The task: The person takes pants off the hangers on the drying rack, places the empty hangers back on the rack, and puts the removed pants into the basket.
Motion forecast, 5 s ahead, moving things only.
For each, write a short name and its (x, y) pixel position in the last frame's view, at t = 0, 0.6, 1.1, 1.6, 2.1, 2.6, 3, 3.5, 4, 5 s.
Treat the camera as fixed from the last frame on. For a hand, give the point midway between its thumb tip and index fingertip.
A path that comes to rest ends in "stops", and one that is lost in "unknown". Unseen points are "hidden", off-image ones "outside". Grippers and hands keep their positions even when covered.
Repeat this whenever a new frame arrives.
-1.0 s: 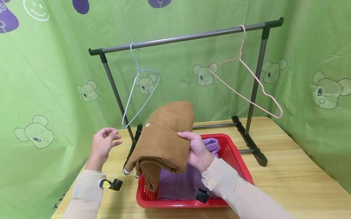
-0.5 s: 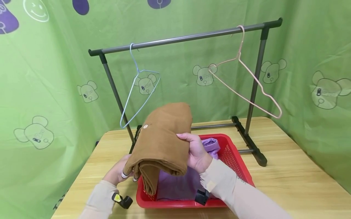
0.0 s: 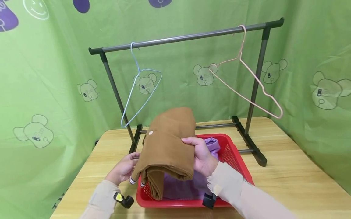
folded brown pants: (168, 147) (178, 153) (184, 157) (190, 161) (197, 162) (201, 164) (202, 164) (201, 166) (199, 167) (196, 169)
right hand: (187, 139) (197, 143) (204, 147) (211, 152) (220, 156) (226, 157) (232, 152) (216, 158) (217, 165) (217, 170)

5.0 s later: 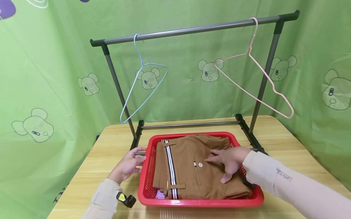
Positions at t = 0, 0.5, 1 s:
right hand: (222, 170) (224, 166) (244, 141)

